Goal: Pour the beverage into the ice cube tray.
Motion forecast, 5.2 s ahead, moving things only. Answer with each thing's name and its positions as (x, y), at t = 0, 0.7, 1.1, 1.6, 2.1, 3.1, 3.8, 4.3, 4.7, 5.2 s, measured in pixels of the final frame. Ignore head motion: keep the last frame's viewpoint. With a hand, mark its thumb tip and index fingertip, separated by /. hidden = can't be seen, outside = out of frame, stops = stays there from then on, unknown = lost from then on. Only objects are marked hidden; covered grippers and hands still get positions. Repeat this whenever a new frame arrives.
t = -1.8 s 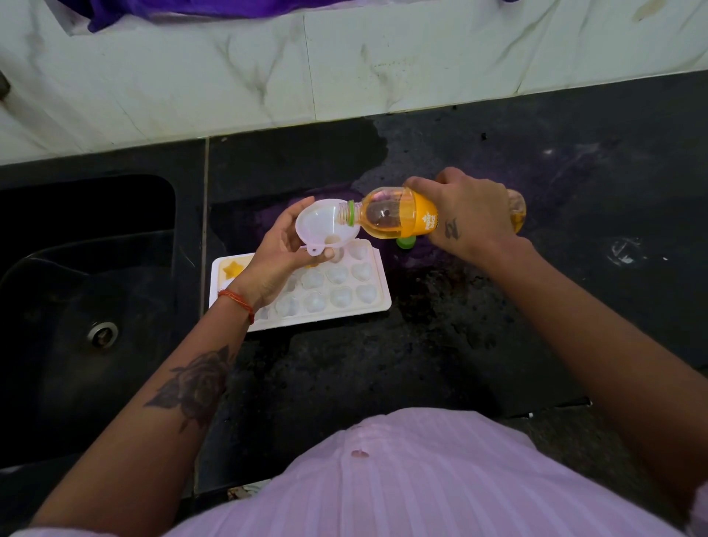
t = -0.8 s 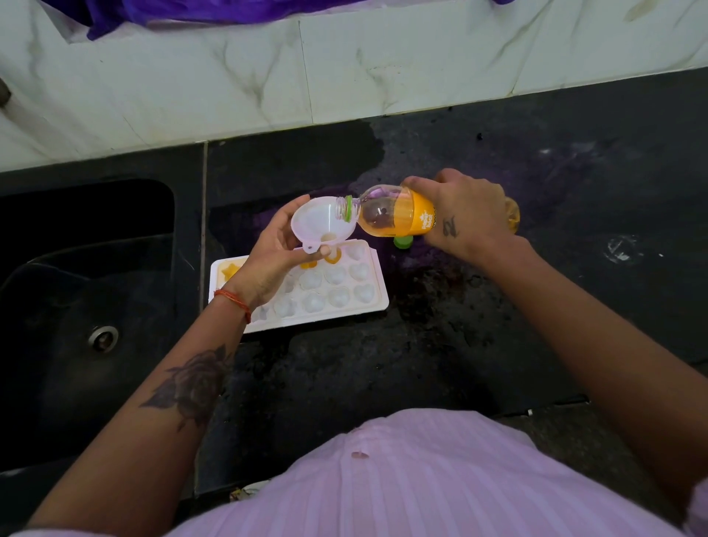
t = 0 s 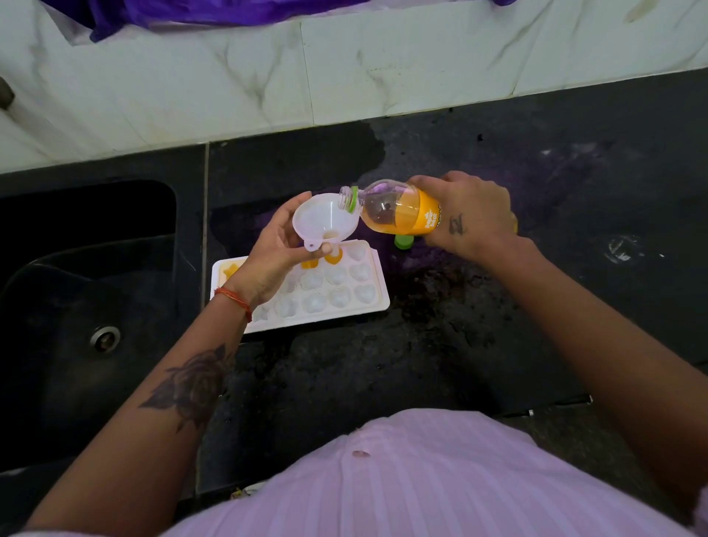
plastic bottle with orange label: (429, 213) (458, 215) (459, 214) (457, 214) (426, 212) (309, 234) (318, 232) (313, 232) (336, 233) (354, 239)
small white plastic funnel: (325, 220) (352, 223) (351, 225) (352, 224) (330, 222) (207, 267) (210, 266) (207, 265) (231, 258) (241, 263)
left hand: (328, 252)/(313, 199) (353, 255)/(341, 203) (351, 259)/(341, 207) (351, 257)/(341, 205) (338, 255)/(318, 199) (220, 303)/(195, 248) (220, 304)/(200, 248) (218, 301)/(197, 246) (244, 298)/(222, 239) (254, 303)/(233, 244)
right hand: (412, 232)/(412, 178) (447, 224)/(438, 178) (453, 223)/(438, 176) (448, 225)/(438, 176) (411, 234)/(415, 176) (304, 254)/(282, 204) (314, 240)/(282, 195) (313, 251)/(288, 201) (335, 253)/(314, 198) (353, 246)/(325, 205)

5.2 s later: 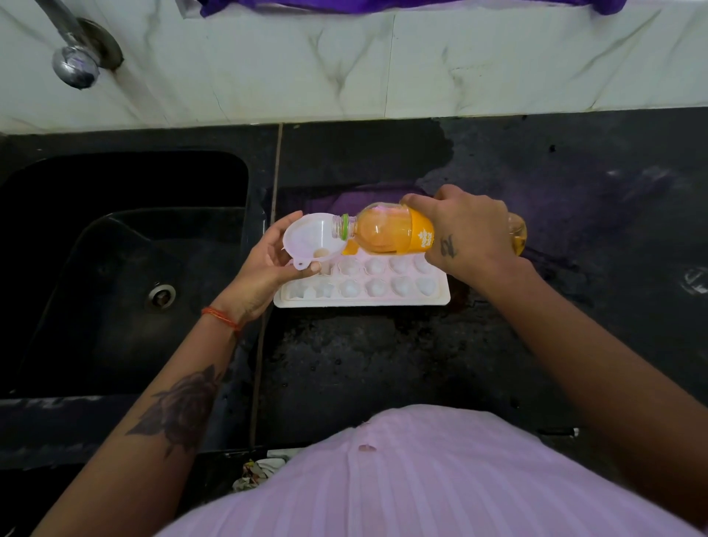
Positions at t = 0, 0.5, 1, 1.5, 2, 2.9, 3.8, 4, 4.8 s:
plastic bottle with orange label: (429, 230) (429, 225) (426, 224) (452, 238) (459, 233) (470, 232) (485, 239) (482, 238) (519, 246)
small white plastic funnel: (315, 239) (316, 238) (321, 233) (342, 235) (345, 237) (356, 226) (370, 233) (371, 233) (402, 234)
left hand: (323, 278)/(308, 220) (321, 273)/(311, 219) (326, 269)/(314, 212) (346, 274)/(337, 216) (349, 277)/(339, 218) (355, 263)/(350, 206) (369, 269)/(365, 211) (368, 266)/(364, 211) (398, 267)/(396, 211)
right hand: (427, 237)/(406, 193) (421, 233)/(403, 189) (421, 248)/(412, 190) (436, 245)/(429, 199) (450, 236)/(432, 193) (459, 243)/(454, 193) (473, 246)/(463, 195) (465, 246)/(464, 197) (506, 253)/(502, 199)

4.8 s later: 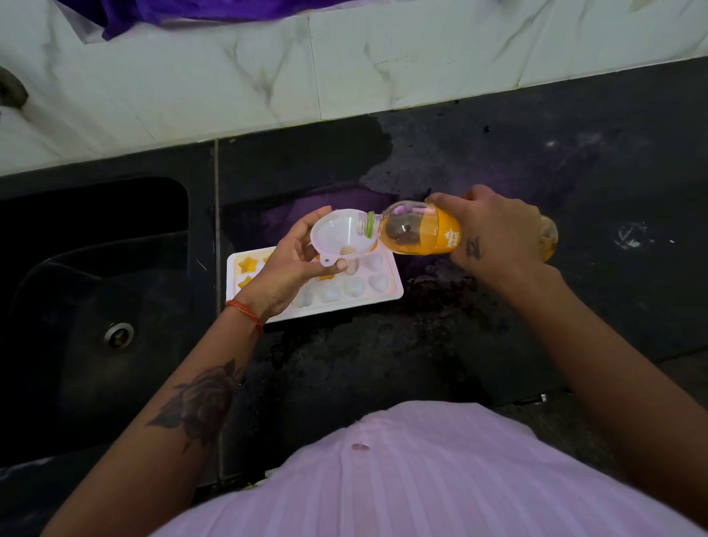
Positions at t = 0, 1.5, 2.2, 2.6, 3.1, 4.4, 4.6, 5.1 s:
plastic bottle with orange label: (456, 230) (471, 231) (485, 233) (487, 230) (465, 221) (323, 247) (332, 248) (338, 242)
small white plastic funnel: (344, 236) (365, 227) (370, 234) (371, 231) (357, 220) (224, 281) stops
left hand: (344, 270)/(335, 214) (364, 261)/(355, 207) (374, 269)/(362, 213) (372, 265)/(362, 209) (363, 255)/(344, 203) (237, 315)/(211, 259) stops
right hand: (445, 239)/(432, 187) (456, 244)/(454, 192) (475, 241)/(463, 189) (477, 239)/(465, 189) (452, 238)/(444, 186) (323, 273)/(300, 213) (335, 265)/(306, 215) (331, 250)/(302, 211)

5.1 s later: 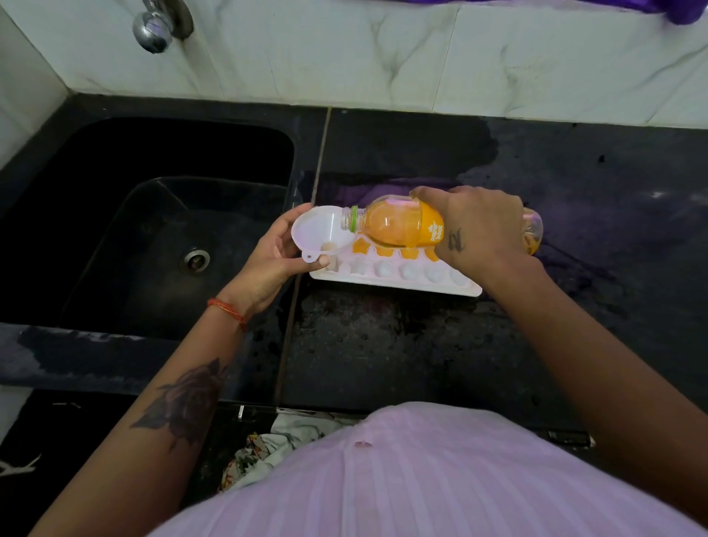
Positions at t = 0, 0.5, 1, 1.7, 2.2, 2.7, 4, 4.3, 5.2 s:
plastic bottle with orange label: (440, 224) (441, 222) (443, 224) (436, 223) (470, 236) (474, 239) (502, 253) (506, 253) (512, 252)
small white plastic funnel: (324, 233) (325, 231) (325, 232) (325, 227) (353, 230) (357, 236) (385, 239) (387, 239) (396, 230)
left hand: (326, 268)/(316, 213) (327, 266)/(316, 211) (330, 271)/(319, 213) (327, 262)/(317, 206) (355, 267)/(347, 209) (359, 270)/(351, 214) (383, 275)/(381, 216) (384, 274)/(382, 217) (393, 268)/(390, 210)
right hand: (431, 230)/(415, 186) (429, 227)/(415, 184) (432, 230)/(417, 185) (432, 238)/(417, 183) (466, 247)/(450, 195) (465, 241)/(450, 195) (484, 256)/(480, 207) (495, 255)/(485, 206) (493, 255)/(499, 203)

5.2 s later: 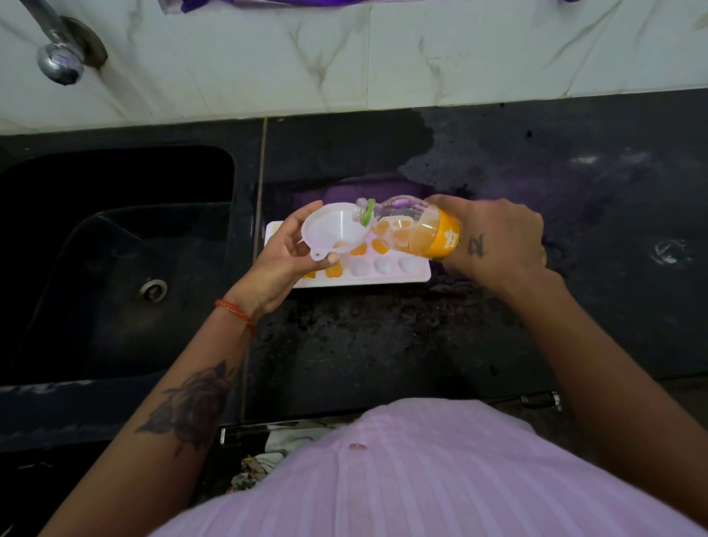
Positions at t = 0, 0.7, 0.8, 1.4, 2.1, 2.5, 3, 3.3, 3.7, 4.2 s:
plastic bottle with orange label: (446, 234) (469, 236) (468, 235) (465, 234) (500, 242) (504, 237) (499, 238) (500, 233) (534, 240) (533, 238)
small white plastic funnel: (334, 229) (353, 238) (352, 238) (359, 228) (385, 234) (386, 234) (387, 231) (394, 226) (411, 228) (410, 229)
left hand: (337, 266)/(327, 210) (352, 273)/(345, 217) (351, 273)/(344, 218) (358, 260)/(351, 207) (382, 266)/(375, 212) (383, 267)/(376, 213) (385, 265)/(379, 210) (391, 262)/(387, 207) (406, 262)/(401, 207) (406, 262)/(401, 208)
right hand: (429, 239)/(426, 189) (456, 236)/(439, 192) (455, 236)/(438, 191) (443, 247)/(445, 190) (483, 245)/(475, 196) (486, 241)/(478, 188) (481, 240)/(475, 189) (476, 244)/(486, 186) (514, 242)/(511, 189) (509, 236)/(506, 186)

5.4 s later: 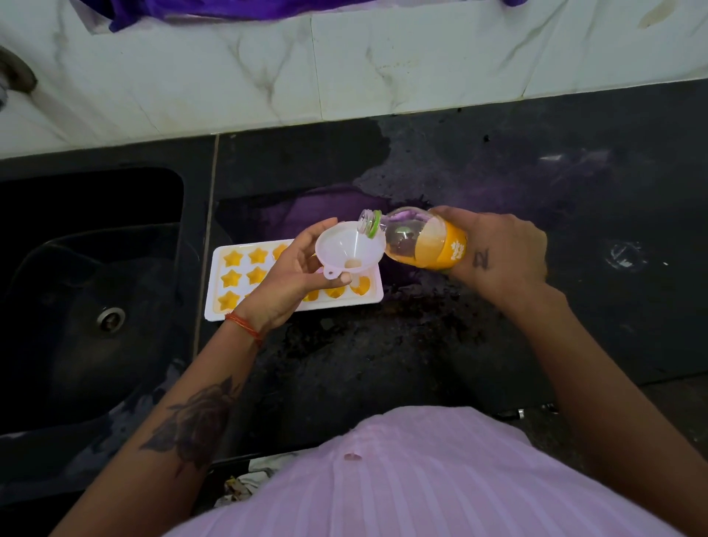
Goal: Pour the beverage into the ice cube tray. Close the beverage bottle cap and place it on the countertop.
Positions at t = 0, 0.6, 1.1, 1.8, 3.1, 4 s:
plastic bottle with orange label: (448, 242) (392, 152) (350, 159) (351, 163) stops
small white plastic funnel: (350, 248) (280, 165) (255, 188) (248, 201) stops
green bottle cap: (406, 234) (406, 234) (406, 234) (398, 238) (345, 87) (345, 82)
left hand: (350, 284)/(343, 225) (290, 201)/(266, 149) (271, 214)/(251, 166) (346, 182)/(313, 113) (367, 169)/(344, 117) (363, 171)/(343, 113)
right hand: (432, 255)/(432, 199) (369, 188)/(388, 121) (329, 184)/(359, 136) (399, 246)/(390, 226) (320, 83)/(363, 80) (343, 95)/(325, 70)

